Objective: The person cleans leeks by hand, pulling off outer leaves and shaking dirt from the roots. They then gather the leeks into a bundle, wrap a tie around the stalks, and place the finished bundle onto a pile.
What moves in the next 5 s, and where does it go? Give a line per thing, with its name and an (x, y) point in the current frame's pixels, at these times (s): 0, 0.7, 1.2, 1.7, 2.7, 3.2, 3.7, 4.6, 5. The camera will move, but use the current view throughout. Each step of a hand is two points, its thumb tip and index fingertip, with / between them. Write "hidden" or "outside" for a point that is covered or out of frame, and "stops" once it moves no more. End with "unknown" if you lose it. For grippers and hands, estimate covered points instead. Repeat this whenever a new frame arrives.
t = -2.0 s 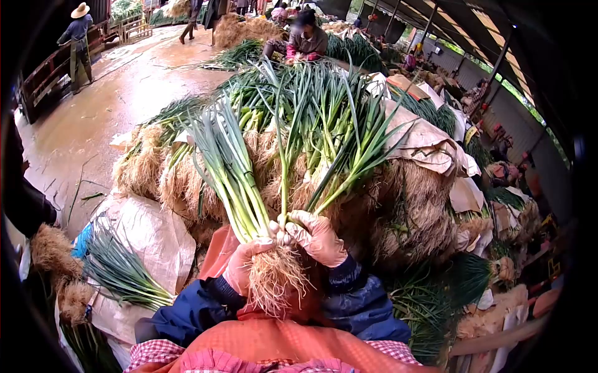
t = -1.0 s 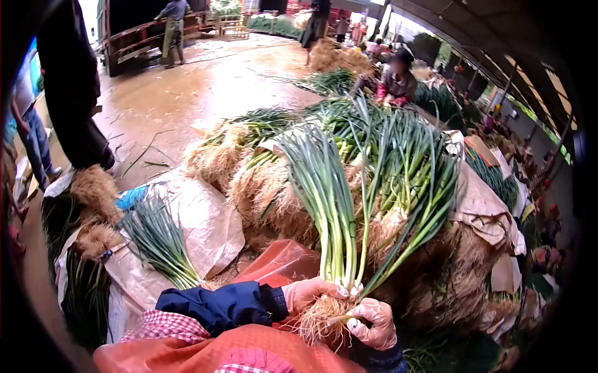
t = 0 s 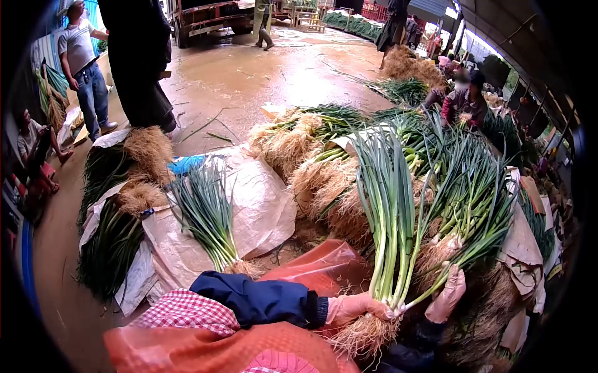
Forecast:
bunch of leeks: (394, 238) (400, 241) (382, 222) (386, 237) (409, 239) (402, 243) (401, 248) (393, 239) (393, 243)
left hand: (385, 317)/(399, 310) (392, 294)/(404, 288) (383, 284)/(395, 283) (382, 282)/(395, 279) (397, 290)/(413, 277) (394, 291)/(405, 283) (383, 295)/(395, 293) (387, 289)/(400, 287) (388, 294)/(398, 294)
right hand: (453, 274)/(449, 268) (431, 303)/(436, 287) (400, 291)/(399, 288) (400, 290)/(398, 285) (472, 269)/(473, 267) (443, 301)/(435, 296) (439, 298)/(432, 292) (427, 291)/(425, 284) (409, 345)/(406, 342)

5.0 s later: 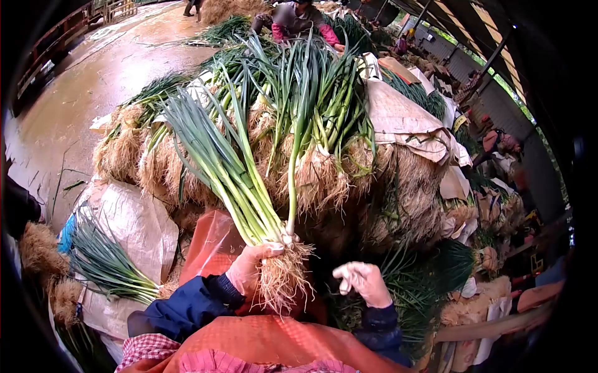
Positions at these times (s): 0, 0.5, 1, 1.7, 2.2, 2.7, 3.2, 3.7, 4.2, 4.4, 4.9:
bunch of leeks: (245, 196) (225, 188) (232, 183) (218, 185) (229, 184) (223, 195) (223, 193) (227, 198) (232, 197) (228, 193) (240, 191)
left hand: (277, 250)/(289, 240) (241, 249)/(269, 221) (254, 244)/(272, 226) (231, 245)/(255, 211) (243, 243)/(261, 224) (241, 249)/(256, 229) (244, 243)/(256, 223) (243, 249)/(260, 229) (246, 242)/(266, 218) (239, 239)/(256, 215) (254, 224)/(268, 201)
right hand: (345, 275)/(340, 271) (303, 252)/(308, 246) (277, 199)/(272, 201) (294, 177)/(305, 155) (280, 206)/(278, 199) (265, 200)/(272, 175) (297, 243)/(294, 230) (273, 221)/(271, 220) (286, 271)/(283, 249) (351, 279)/(351, 277) (316, 251)/(320, 241)

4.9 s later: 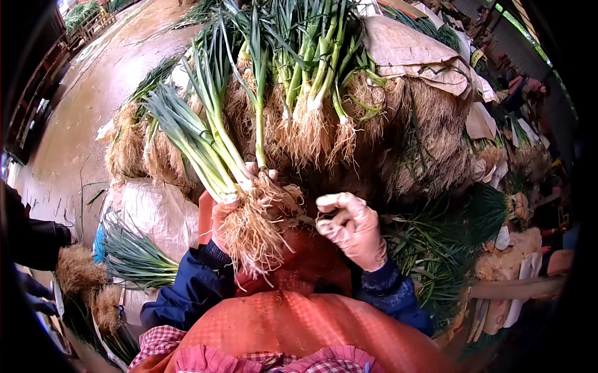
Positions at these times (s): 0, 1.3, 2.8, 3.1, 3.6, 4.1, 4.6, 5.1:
bunch of leeks: (217, 163) (216, 168) (223, 152) (235, 163) (240, 158) (242, 162) (219, 155) (210, 156)
left hand: (236, 198)/(254, 167) (257, 232)/(264, 205) (243, 221)/(271, 188) (257, 230)/(281, 203) (257, 224)/(281, 197) (260, 232)/(282, 208) (235, 228)/(266, 199) (223, 218)/(255, 190)
right hand: (319, 218)/(322, 205) (299, 141)/(297, 141) (282, 145)/(290, 137) (302, 135)/(320, 113) (335, 133)/(314, 134) (311, 130)/(304, 121) (327, 190)/(327, 176) (314, 221)/(304, 215)

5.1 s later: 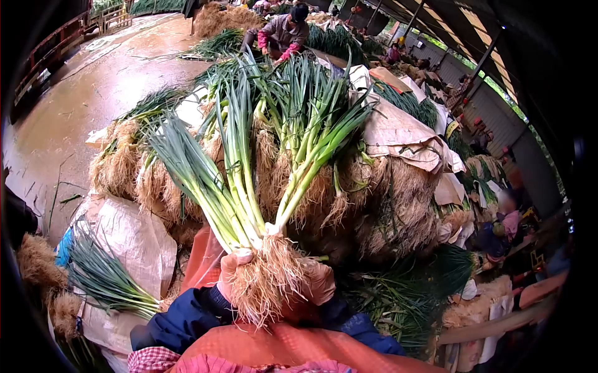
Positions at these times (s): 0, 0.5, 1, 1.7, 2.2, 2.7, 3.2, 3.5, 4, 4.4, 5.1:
bunch of leeks: (239, 203) (250, 210) (258, 207) (259, 214) (272, 213) (265, 214) (271, 217) (272, 223) (256, 222) (259, 213) (247, 227)
left hand: (246, 256)/(271, 237) (282, 267)/(287, 251) (288, 266)/(292, 242) (287, 271)/(297, 251) (287, 267)/(304, 254) (288, 281)/(301, 269) (297, 274)/(303, 263) (293, 282)/(308, 263) (297, 279)/(306, 270) (288, 282)/(301, 261) (220, 289)/(255, 276)
right hand: (303, 269)/(296, 263) (296, 207)/(298, 206) (327, 205)/(330, 208) (313, 251)/(309, 255) (348, 249)/(339, 254) (320, 195)/(323, 200) (332, 255)/(343, 258) (325, 231)/(326, 233) (271, 202)/(276, 193) (349, 229)/(354, 216) (295, 273)/(286, 276)

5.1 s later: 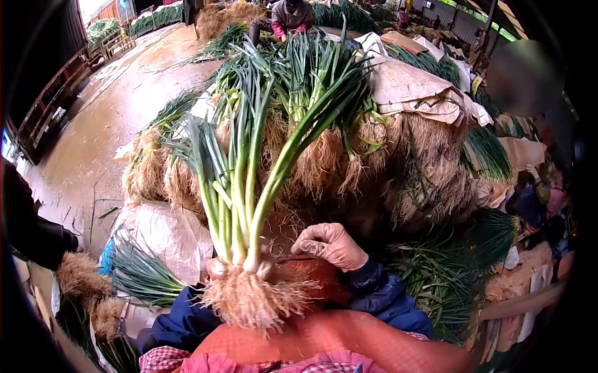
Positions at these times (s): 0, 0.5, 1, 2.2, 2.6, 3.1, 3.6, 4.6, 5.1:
bunch of leeks: (241, 196) (217, 200) (303, 166) (425, 251) (366, 251) (314, 273) (301, 263) (283, 272) (260, 272)
left hand: (219, 259)/(254, 244) (195, 291)/(233, 267) (268, 222)/(287, 205) (365, 261)/(385, 222) (266, 266)/(283, 234) (212, 240)/(238, 222) (148, 206)/(163, 174) (173, 253)/(171, 235) (164, 255)/(162, 239)
right hand: (303, 242)/(296, 247) (233, 241)/(210, 234) (291, 275)/(275, 172) (374, 252)/(372, 239) (426, 276)/(420, 266) (438, 306)/(446, 298) (425, 298)/(426, 281) (449, 299)/(451, 295) (331, 273)/(339, 264)

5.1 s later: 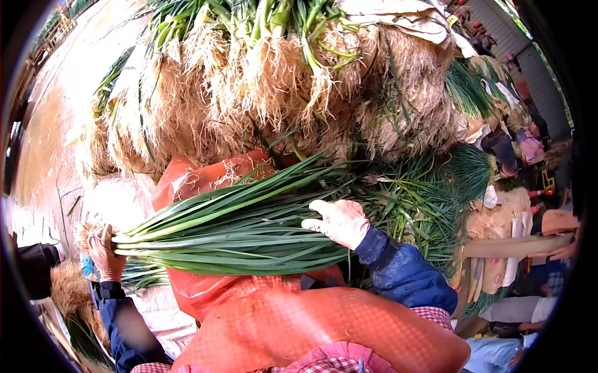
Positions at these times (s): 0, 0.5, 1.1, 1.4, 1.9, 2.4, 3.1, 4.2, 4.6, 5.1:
bunch of leeks: (224, 231) (223, 233) (225, 239) (220, 245) (216, 245) (214, 247) (219, 244) (235, 231) (241, 228) (235, 228)
left hand: (118, 241)/(108, 224) (117, 239)/(109, 222) (110, 232)/(103, 221) (111, 235)/(104, 226) (113, 234)/(104, 223) (113, 236)/(104, 223) (115, 242)/(107, 232) (127, 248)/(119, 237) stops
right hand: (306, 224)/(315, 211) (314, 213)/(310, 207) (322, 184)/(310, 171) (297, 230)/(288, 225) (275, 185)/(271, 174) (261, 208)/(267, 199) (274, 173)/(270, 172) (386, 162)/(387, 155) (359, 222)/(350, 216) (299, 215)/(298, 207)

